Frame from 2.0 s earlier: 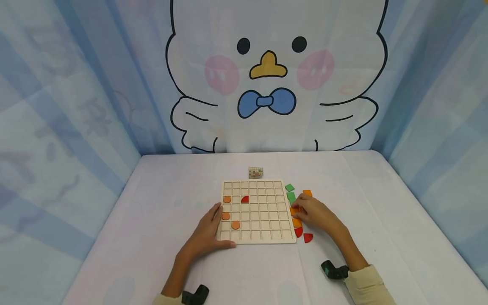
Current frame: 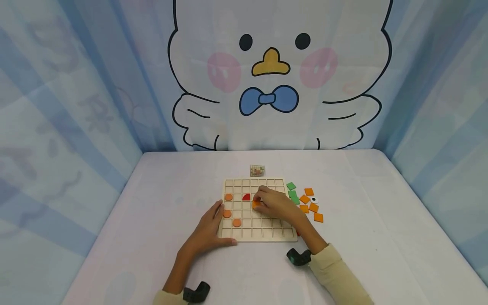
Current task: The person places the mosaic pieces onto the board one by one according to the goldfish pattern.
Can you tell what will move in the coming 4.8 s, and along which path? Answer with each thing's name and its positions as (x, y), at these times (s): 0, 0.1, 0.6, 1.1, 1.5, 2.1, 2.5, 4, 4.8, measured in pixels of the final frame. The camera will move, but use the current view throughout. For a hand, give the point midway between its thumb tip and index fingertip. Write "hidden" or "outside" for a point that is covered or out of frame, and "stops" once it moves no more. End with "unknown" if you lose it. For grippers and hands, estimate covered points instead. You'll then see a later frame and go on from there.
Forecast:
orange square tile: (257, 204) (253, 204) (247, 204) stops
right hand: (255, 204) (253, 204) (246, 204) (246, 204) (247, 204) (248, 204) (253, 202) (294, 202) (309, 205)

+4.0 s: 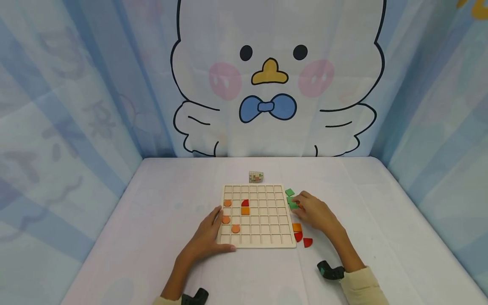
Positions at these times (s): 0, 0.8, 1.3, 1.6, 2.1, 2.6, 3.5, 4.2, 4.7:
white round eye tile: (312, 205) (312, 205) (312, 205) (312, 205) (313, 203) (313, 204) (300, 206) (278, 211) (263, 217)
right hand: (293, 207) (307, 210) (310, 208) (313, 205) (312, 204) (314, 206) (299, 207) (278, 211) (263, 217)

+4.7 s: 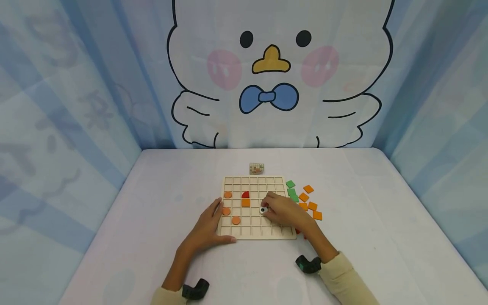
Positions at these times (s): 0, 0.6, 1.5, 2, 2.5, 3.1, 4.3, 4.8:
white round eye tile: (263, 210) (249, 209) (245, 211) stops
right hand: (264, 210) (251, 210) (246, 212) (247, 211) (249, 209) (260, 201) (295, 217) (298, 228)

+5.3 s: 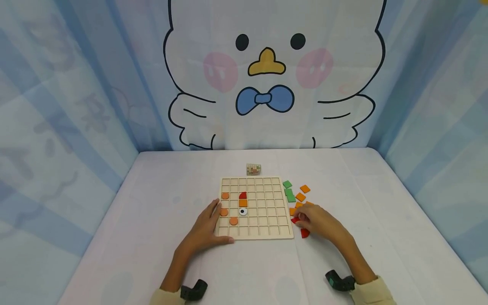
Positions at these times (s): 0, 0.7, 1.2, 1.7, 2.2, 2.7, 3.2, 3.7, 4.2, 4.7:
red quarter-circle tile: (295, 220) (295, 221) (295, 219) (283, 219) (266, 221) (249, 221) (244, 220) stops
right hand: (296, 222) (298, 222) (297, 222) (286, 221) (267, 222) (251, 222) (246, 220) (246, 220) (249, 219) (266, 213)

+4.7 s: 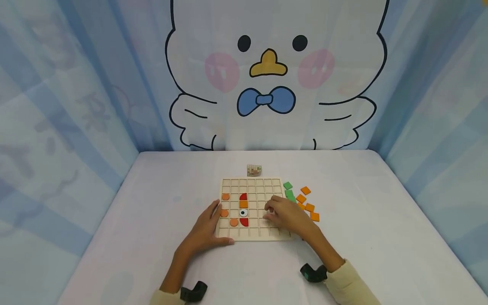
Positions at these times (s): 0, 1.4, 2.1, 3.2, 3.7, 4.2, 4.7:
orange square tile: (300, 207) (301, 208) (301, 208) (277, 206) (257, 204) (253, 205) (253, 205)
right hand: (266, 214) (302, 210) (302, 209) (280, 206) (259, 205) (255, 205) (254, 205)

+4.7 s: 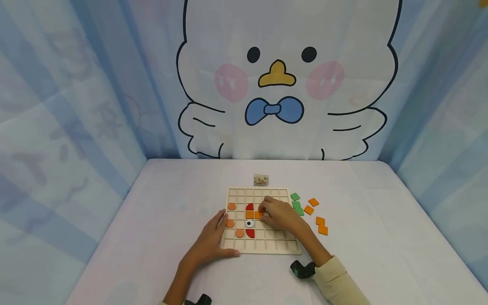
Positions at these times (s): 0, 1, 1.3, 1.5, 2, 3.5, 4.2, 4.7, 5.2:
orange square tile: (301, 226) (301, 226) (301, 226) (301, 226) (301, 226) (301, 222) (292, 220) (273, 221) (262, 222)
right hand: (260, 215) (262, 213) (270, 208) (277, 209) (293, 213) (300, 223) (291, 222) (273, 222) (260, 223)

